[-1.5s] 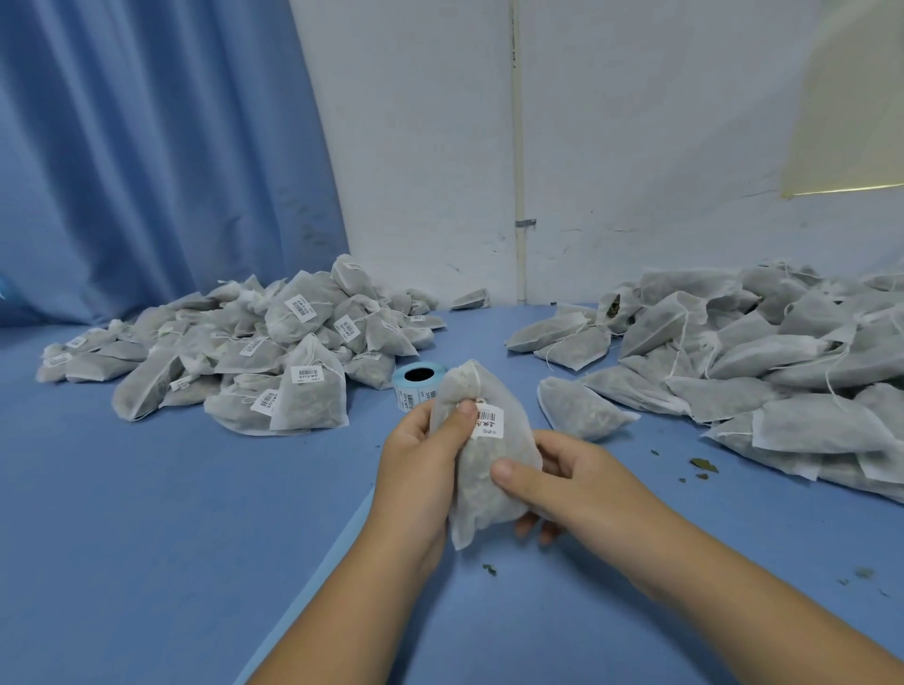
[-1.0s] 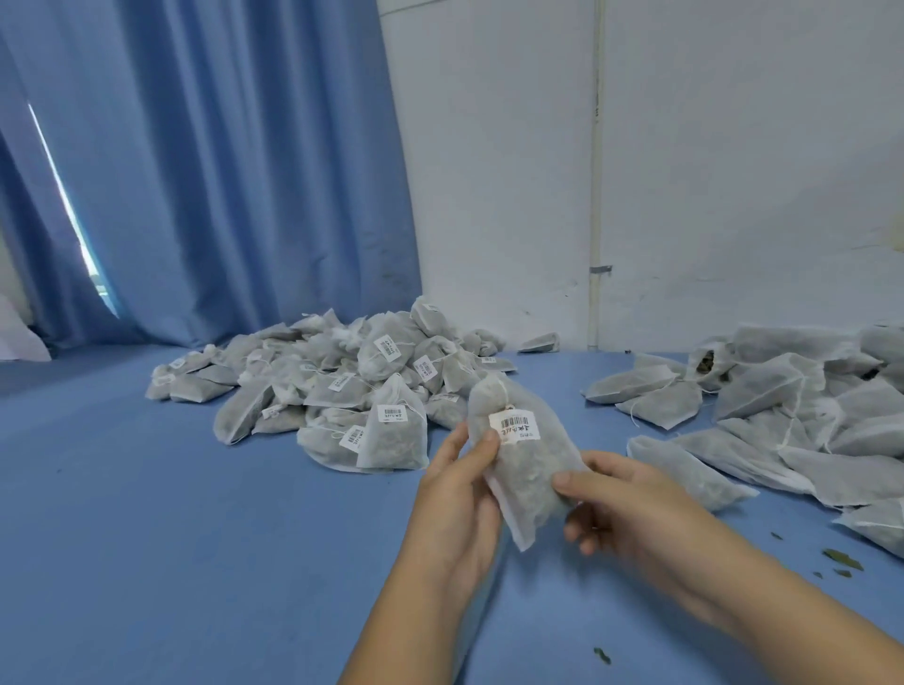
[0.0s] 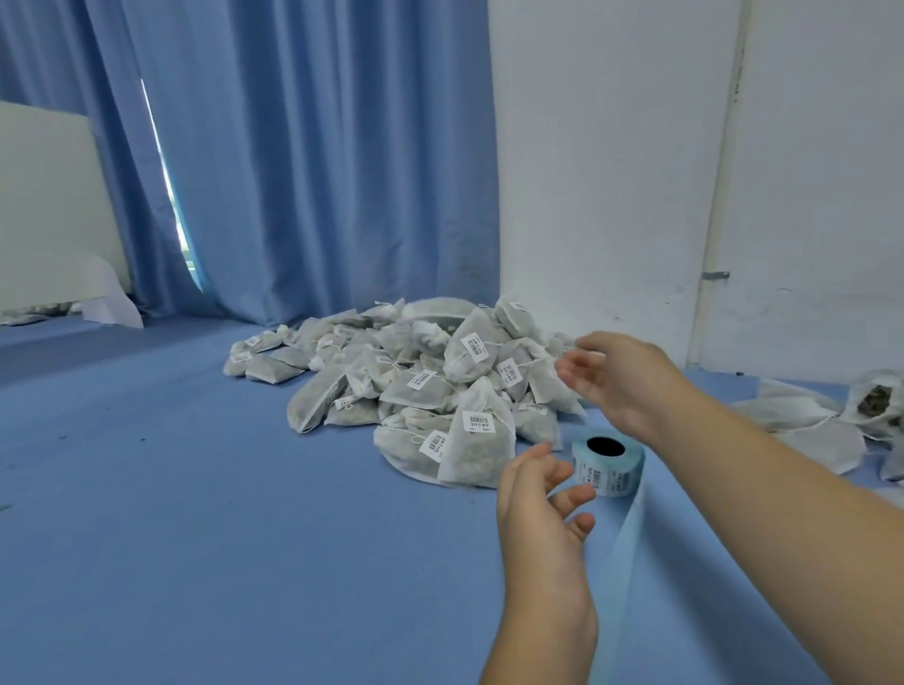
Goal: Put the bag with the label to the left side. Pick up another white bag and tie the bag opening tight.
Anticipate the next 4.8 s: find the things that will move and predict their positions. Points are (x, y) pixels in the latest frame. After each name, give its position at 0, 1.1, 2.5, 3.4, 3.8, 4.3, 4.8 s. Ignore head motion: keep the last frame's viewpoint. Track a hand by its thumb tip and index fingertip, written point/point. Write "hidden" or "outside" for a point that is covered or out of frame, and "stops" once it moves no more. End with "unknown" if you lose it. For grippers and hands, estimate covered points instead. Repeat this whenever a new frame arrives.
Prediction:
left hand: (547, 459)/(554, 445) (785, 640)/(847, 642) outside outside outside outside outside
right hand: (571, 345)/(571, 348) outside outside outside outside outside outside

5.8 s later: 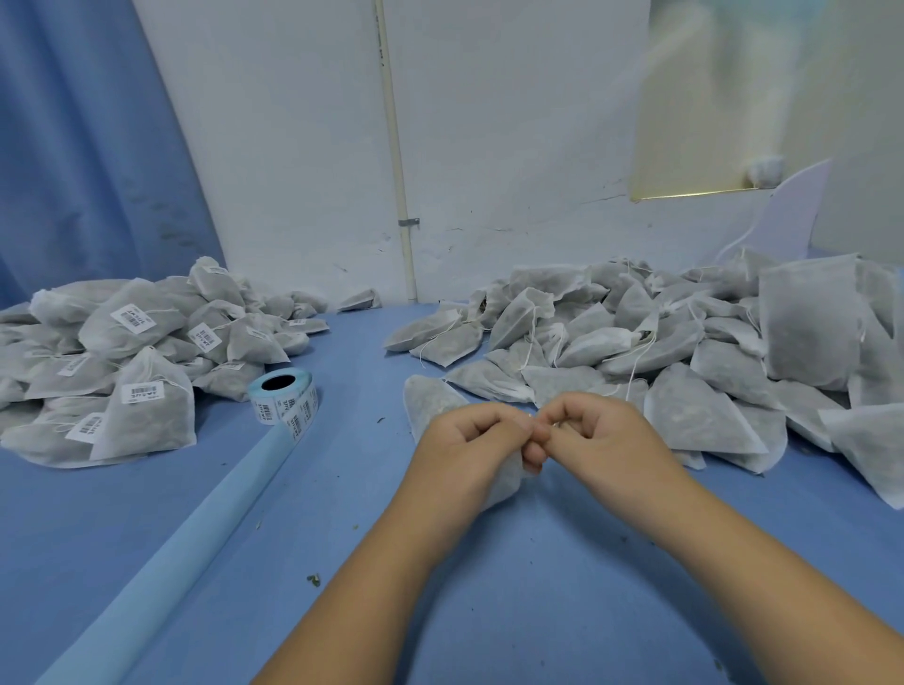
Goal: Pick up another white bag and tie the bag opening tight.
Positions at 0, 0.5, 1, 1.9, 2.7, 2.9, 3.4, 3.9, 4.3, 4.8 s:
white mesh drawstring bag: (503, 480) (502, 452) (527, 503) (530, 526) (532, 538) (529, 539) (529, 539) (520, 532) (528, 533) (536, 538)
left hand: (531, 421)/(554, 442) (527, 435)/(549, 415) (539, 451)/(545, 475) (514, 425)/(521, 448) (521, 449)/(530, 477) (517, 451)/(526, 484) (525, 455)/(534, 486) (527, 451)/(536, 476) (531, 450)/(536, 471) (533, 446)/(537, 464)
right hand: (522, 426)/(529, 441) (526, 434)/(529, 446) (543, 431)/(547, 441) (527, 428)/(523, 419) (535, 458)/(529, 456) (532, 467)/(532, 465) (541, 473)/(534, 471) (543, 473)/(535, 472) (552, 480)/(544, 475) (552, 479)/(547, 479)

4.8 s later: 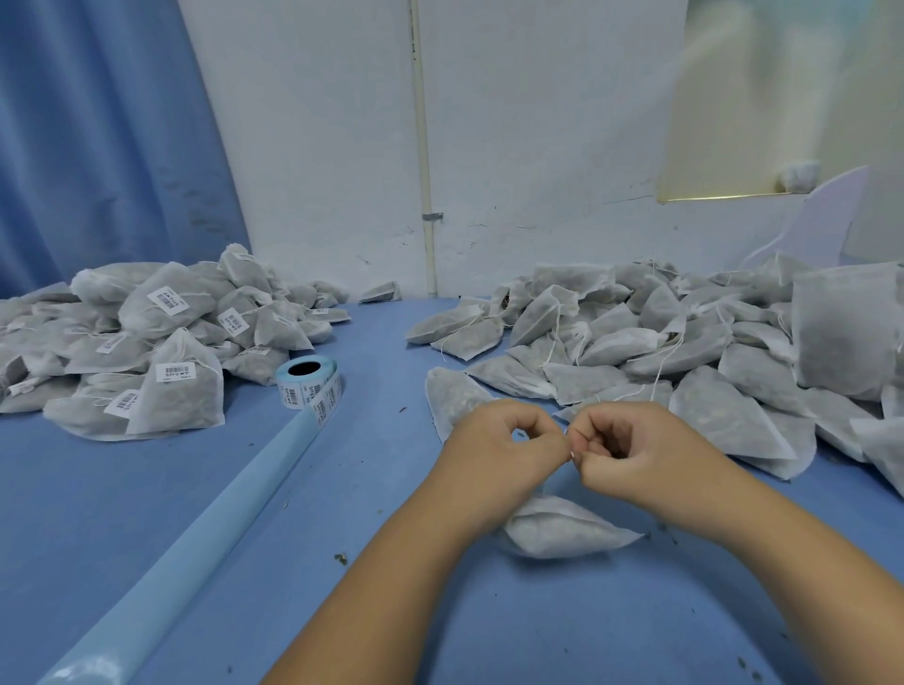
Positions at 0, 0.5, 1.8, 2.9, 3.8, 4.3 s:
white mesh drawstring bag: (562, 528) (580, 533) (574, 528) (566, 541) (559, 538) (546, 541)
left hand: (561, 439)/(564, 457) (569, 431)/(576, 444) (563, 425)/(561, 453) (565, 423)/(551, 453) (558, 418)/(554, 448) (560, 446)/(540, 468)
right hand: (580, 472)/(574, 471) (586, 461)/(577, 459) (555, 435)/(556, 447) (565, 430)/(566, 444) (559, 426)/(545, 415) (560, 450)/(553, 467)

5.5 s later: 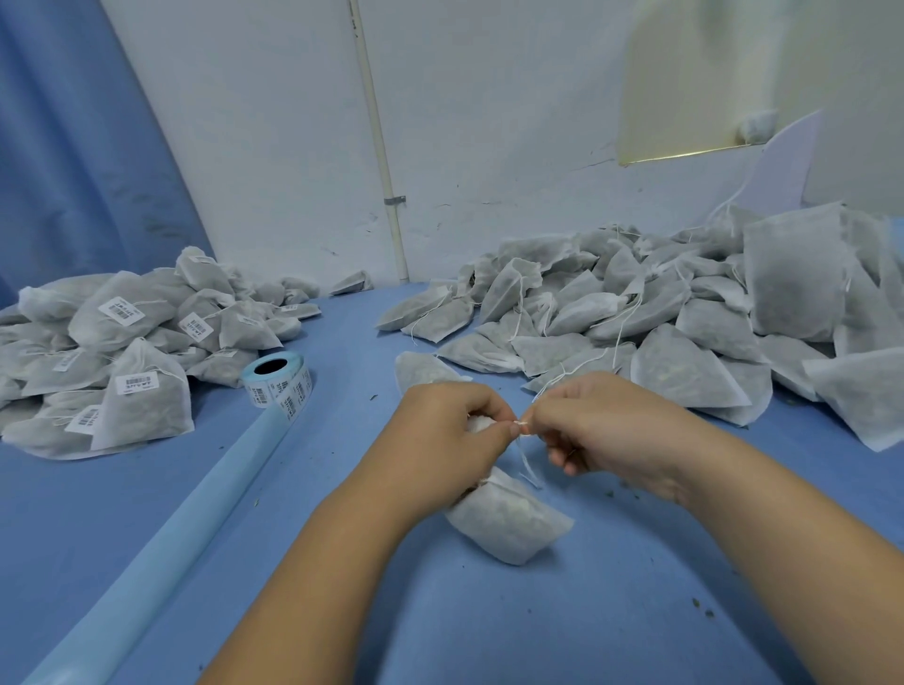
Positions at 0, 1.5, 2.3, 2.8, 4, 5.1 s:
white mesh drawstring bag: (506, 516) (512, 509) (510, 500) (519, 506) (493, 496) (499, 447)
left hand: (522, 421)/(518, 436) (512, 398)/(517, 411) (499, 397)/(514, 412) (506, 404)/(515, 426) (499, 393)/(497, 414) (486, 393)/(488, 404)
right hand: (520, 427)/(536, 437) (510, 407)/(513, 409) (508, 405)/(512, 421) (511, 414)/(520, 430) (565, 388)/(563, 401) (527, 397)/(526, 398)

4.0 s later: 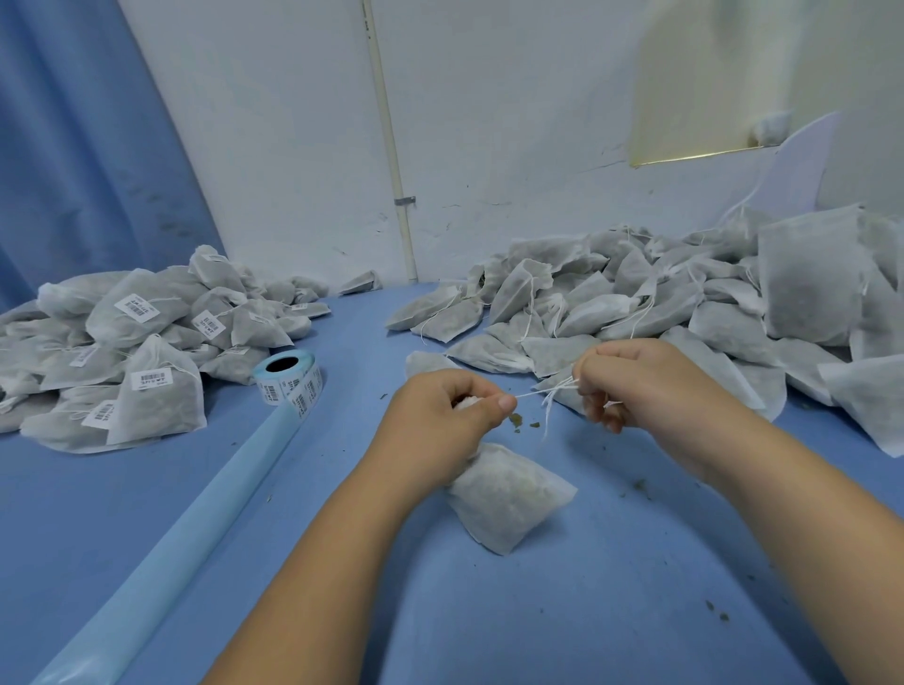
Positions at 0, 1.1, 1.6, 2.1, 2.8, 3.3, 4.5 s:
white mesh drawstring bag: (506, 496) (511, 447) (513, 443) (515, 428) (534, 439) (542, 422) (530, 418)
left hand: (512, 393)/(510, 414) (499, 393)/(500, 404) (513, 393)/(523, 413) (508, 401)/(519, 404) (535, 403)/(501, 382) (588, 450)/(586, 413) (504, 365)/(517, 414)
right hand: (579, 388)/(576, 402) (541, 397)/(540, 398) (521, 418)/(516, 418) (546, 391)/(533, 396) (538, 373)/(530, 385) (582, 341)/(581, 361) (522, 395)/(558, 441)

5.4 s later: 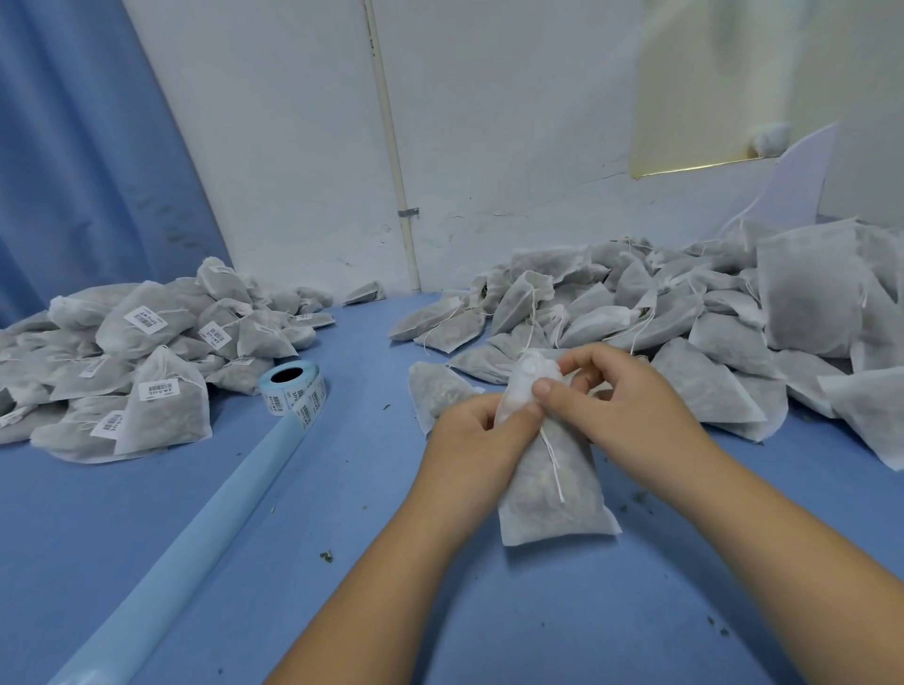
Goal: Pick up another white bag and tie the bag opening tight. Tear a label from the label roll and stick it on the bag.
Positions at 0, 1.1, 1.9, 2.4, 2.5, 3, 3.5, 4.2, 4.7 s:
white mesh drawstring bag: (548, 459) (252, 398) (252, 430) (260, 434) (260, 435) (266, 435) (271, 435) (270, 435) (241, 406)
small white barcode label: (304, 414) hidden hidden hidden hidden hidden hidden (303, 409) (326, 369)
left hand: (541, 402)/(535, 439) (231, 374)/(251, 373) (234, 415)/(266, 408) (247, 415)/(285, 408) (249, 415)/(287, 408) (249, 416)/(288, 409) (248, 417)/(290, 412) (246, 416)/(284, 410) (221, 390)/(249, 377)
right hand: (532, 384)/(545, 374) (387, 427)/(386, 434) (295, 419)/(298, 414) (282, 420)/(288, 418) (280, 420)/(288, 419) (288, 420)/(287, 419) (285, 415)/(280, 413) (333, 410)/(327, 417) (363, 366)/(361, 369)

